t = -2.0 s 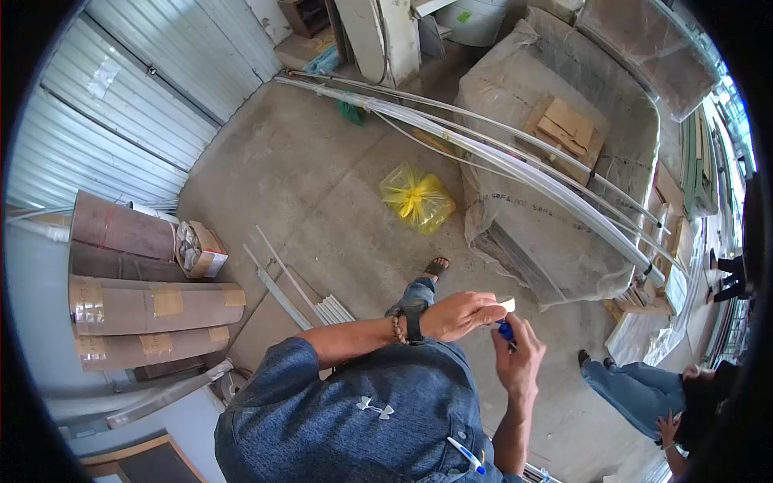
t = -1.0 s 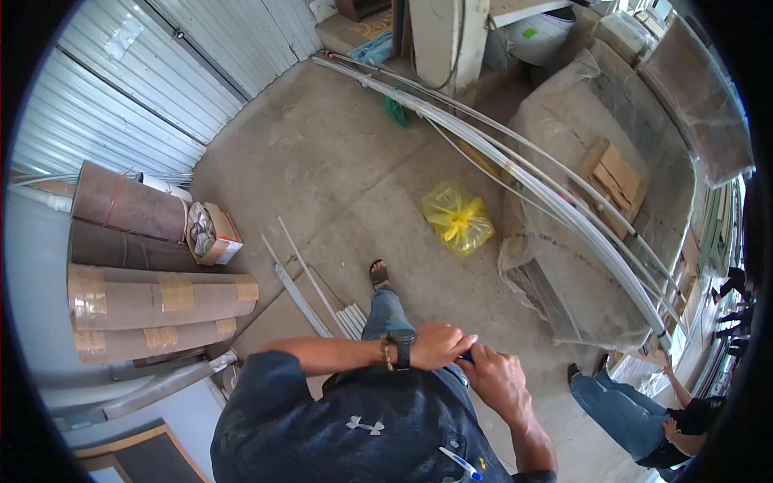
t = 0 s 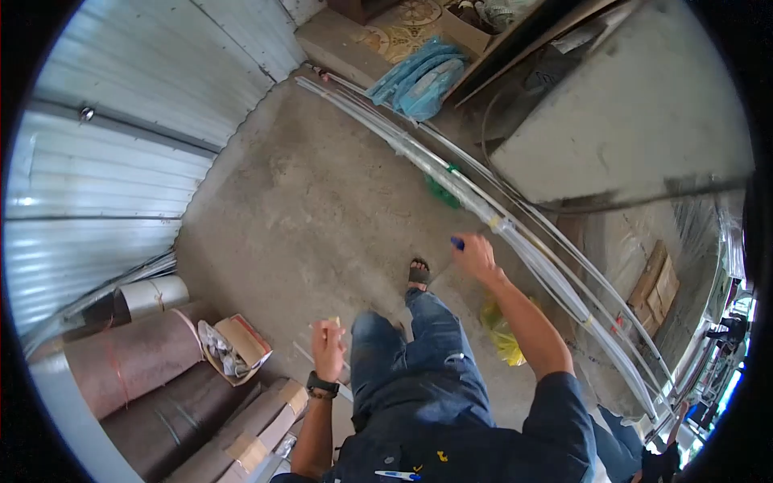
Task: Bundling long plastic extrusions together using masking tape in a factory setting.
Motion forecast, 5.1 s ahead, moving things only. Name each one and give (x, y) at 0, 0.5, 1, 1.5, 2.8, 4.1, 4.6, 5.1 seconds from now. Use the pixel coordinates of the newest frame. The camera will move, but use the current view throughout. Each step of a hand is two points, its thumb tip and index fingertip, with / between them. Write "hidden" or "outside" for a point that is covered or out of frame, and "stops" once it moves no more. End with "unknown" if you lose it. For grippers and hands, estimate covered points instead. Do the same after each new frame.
masking tape roll: (333, 324) (355, 200) (372, 190) (392, 177) (581, 288) (556, 388) (571, 394) (562, 410)
blue marker: (458, 243) (484, 185) (478, 206) (501, 269) (595, 328) (547, 407) (567, 405) (571, 401)
extrusion bundle with black bands: (531, 211) (509, 198) (487, 195) (552, 266) (631, 368) (623, 413) (600, 392) (594, 397)
red and white plastic packet: (618, 325) (618, 325) (618, 325) (618, 325) (604, 331) (585, 383) (558, 349) (556, 373)
left hand: (332, 327)/(337, 326) (344, 191)/(349, 181) (376, 148)/(390, 130) (426, 198)/(422, 190) (580, 299)/(577, 293) (595, 390)/(576, 394) (575, 343)/(566, 356) (576, 369)/(572, 366)
right hand: (455, 245)/(454, 239) (489, 185)/(493, 180) (447, 195)/(451, 193) (488, 224)/(499, 217) (612, 328)/(608, 340) (545, 406)/(545, 399) (572, 397)/(568, 393) (570, 391)/(570, 390)

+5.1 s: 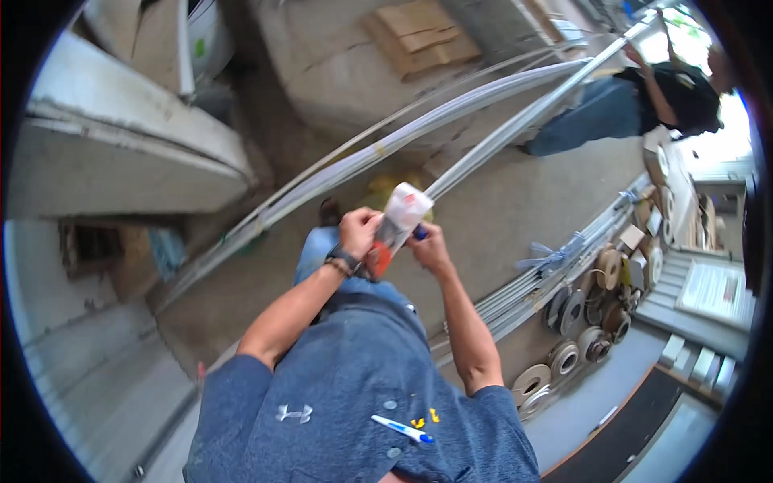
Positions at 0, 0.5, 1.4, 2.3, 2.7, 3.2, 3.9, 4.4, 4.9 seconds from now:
masking tape roll: (417, 254) (417, 286) (354, 203) (292, 188) (343, 219) (391, 229) (333, 167) hidden hidden
blue marker: (419, 232) (447, 294) (393, 130) (302, 197) (474, 119) (403, 259) (304, 115) (393, 216) (355, 311)
extrusion bundle with black bands: (423, 203) (406, 205) (400, 199) (403, 203) (369, 222) (370, 199) (360, 189) (381, 203) (340, 190)
red and white plastic packet: (395, 228) (389, 230) (377, 215) (382, 229) (363, 230) (379, 199) (369, 189) (361, 223) (339, 201)
left hand: (380, 216)/(378, 218) (365, 213)/(364, 215) (385, 228)/(369, 214) (381, 250)/(364, 231) (371, 252)/(360, 216) (370, 222)/(362, 196) (356, 209)/(347, 186) (368, 225)/(376, 218) (351, 203)/(337, 199)
right hand: (402, 232)/(400, 232) (426, 307)/(427, 296) (374, 132)/(375, 146) (310, 228)/(324, 209) (413, 125)/(412, 134) (390, 256)/(393, 250) (313, 113)/(327, 106) (377, 231)/(367, 198) (361, 285)/(362, 285)

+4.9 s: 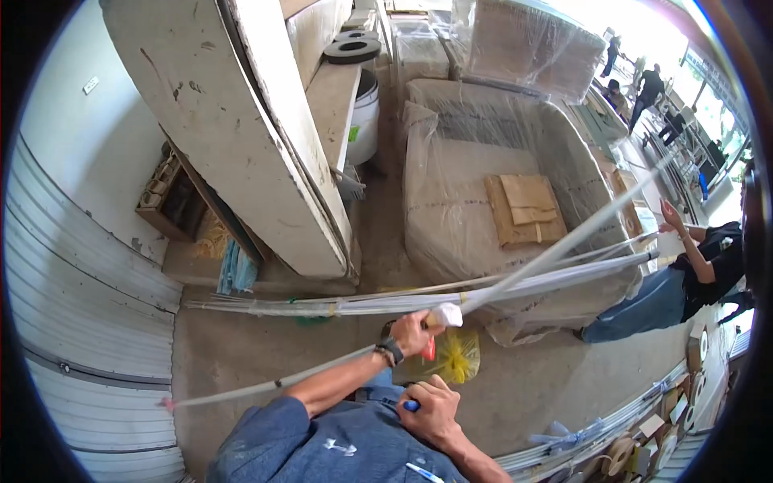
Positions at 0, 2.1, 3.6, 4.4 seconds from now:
masking tape roll: hidden hidden (177, 331) (189, 343)
blue marker: (412, 405) hidden (186, 337) (205, 350)
extrusion bundle with black bands: (441, 316) (121, 341) (230, 205) (242, 207)
red and white plastic packet: (437, 324) (139, 340) (232, 200) hidden

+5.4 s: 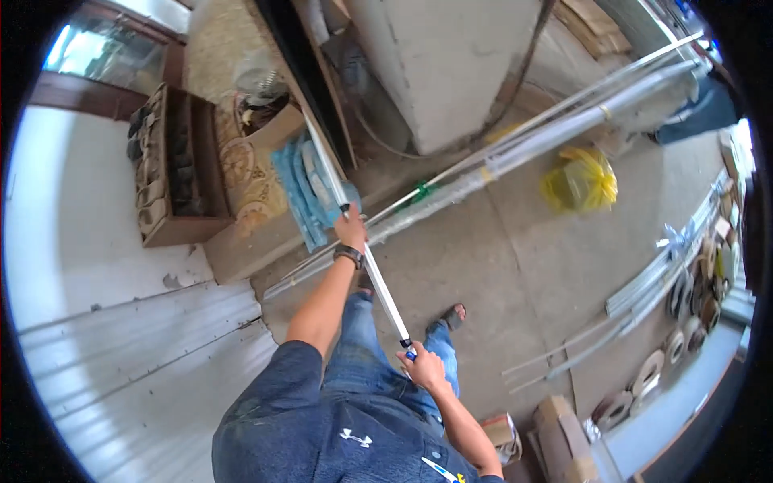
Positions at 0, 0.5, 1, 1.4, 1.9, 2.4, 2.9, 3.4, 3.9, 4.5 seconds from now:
masking tape roll: hidden (383, 363) (394, 302) (523, 391) (640, 300) (669, 231) (604, 247) hidden hidden hidden
blue marker: (411, 355) (383, 333) (422, 273) (523, 409) (662, 312) (703, 290) (684, 217) (649, 295) (625, 278) (548, 134)
extrusion bundle with black bands: (324, 157) (268, 104) (284, 75) hidden hidden hidden hidden hidden hidden hidden
thin bundle of white extrusions: (501, 145) (501, 145) (501, 145) (501, 145) (501, 145) (501, 145) (501, 145) (493, 140) (500, 145) (532, 145)
green plastic bag: (422, 194) (422, 194) (422, 194) (422, 194) (422, 194) (422, 194) (422, 194) (421, 204) (432, 209) (453, 217)
left hand: (350, 203)/(354, 215) (311, 155)/(316, 168) (331, 151)/(334, 153) (332, 220)/(340, 227) (636, 268)/(636, 288) (671, 205)/(674, 213) (589, 210)/(582, 218) (409, 188)/(397, 191) (415, 187)/(405, 187) (432, 210)/(428, 170)
right hand: (398, 356)/(412, 348) (364, 333)/(381, 334) (405, 268)/(405, 277) (550, 388)/(544, 389) (666, 294)/(660, 289) (705, 267)/(700, 266) (678, 199)/(674, 202) (639, 291)/(640, 297) (617, 275)/(616, 280) (549, 115)/(532, 120)

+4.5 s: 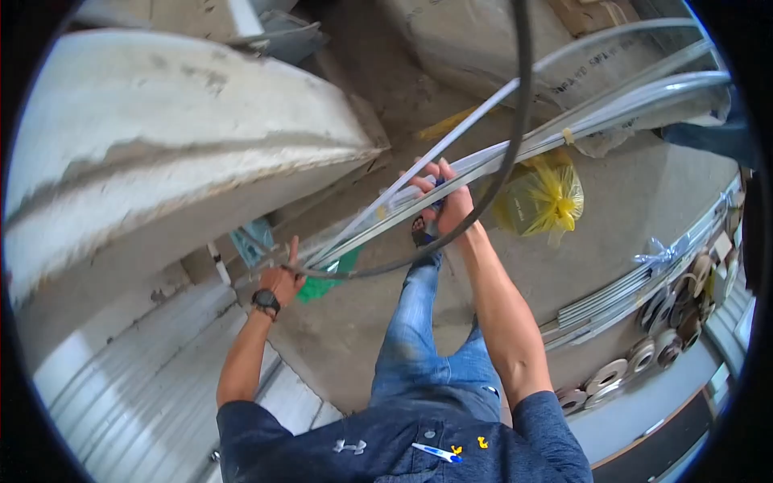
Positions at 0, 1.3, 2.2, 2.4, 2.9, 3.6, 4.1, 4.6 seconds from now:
masking tape roll: hidden (328, 463) (375, 450) (400, 448) (398, 436) (394, 436) (419, 441) (426, 430)
blue marker: (437, 196) (515, 363) (571, 368) (572, 364) (460, 439) (463, 430) (443, 456) (477, 468)
thin bundle of white extrusions: (417, 205) (434, 358) (485, 355) (489, 347) (472, 365) (467, 365) (501, 356) (521, 388)
green plastic bag: (329, 274) (380, 421) (435, 403) (430, 395) (435, 397) (429, 401) (489, 403) (545, 418)
left hand: (302, 274)/(294, 237) (372, 449)/(344, 443) (412, 431)/(407, 427) (429, 431)/(420, 420) (440, 429)/(438, 416) (442, 428)/(431, 424) (470, 441)/(477, 432) (424, 410)/(439, 419)
right hand: (441, 170)/(420, 170) (564, 355)/(516, 312) (596, 346)/(587, 345) (593, 344)/(583, 336) (452, 449)/(448, 437) (450, 438)/(448, 428) (426, 460)/(425, 447) (458, 467)/(461, 453)

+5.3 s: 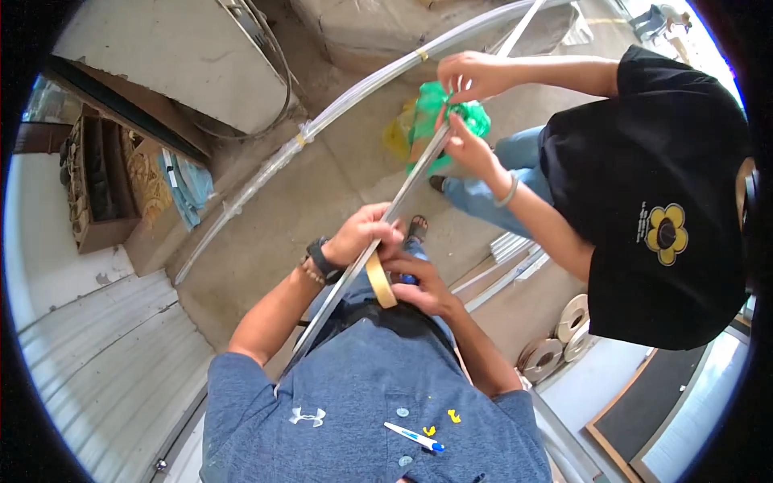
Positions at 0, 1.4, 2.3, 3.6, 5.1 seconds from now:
masking tape roll: (380, 280) (435, 242) (342, 253) (272, 207) (280, 188)
blue marker: (409, 279) (462, 277) hidden (305, 201) (311, 182)
thin bundle of white extrusions: (423, 163) (413, 186) (365, 186) (363, 178) (361, 154)
green plastic bag: (447, 124) (466, 134) (435, 113) (415, 126) (485, 156)
left hand: (398, 236)/(394, 229) (397, 265)/(390, 216) (325, 221)/(329, 230) (325, 262)/(314, 242) (302, 243)/(285, 223)
right hand: (398, 294)/(386, 270) (438, 267)/(437, 254) (364, 251)/(356, 230) (266, 199)/(271, 208) (258, 173)/(262, 154)

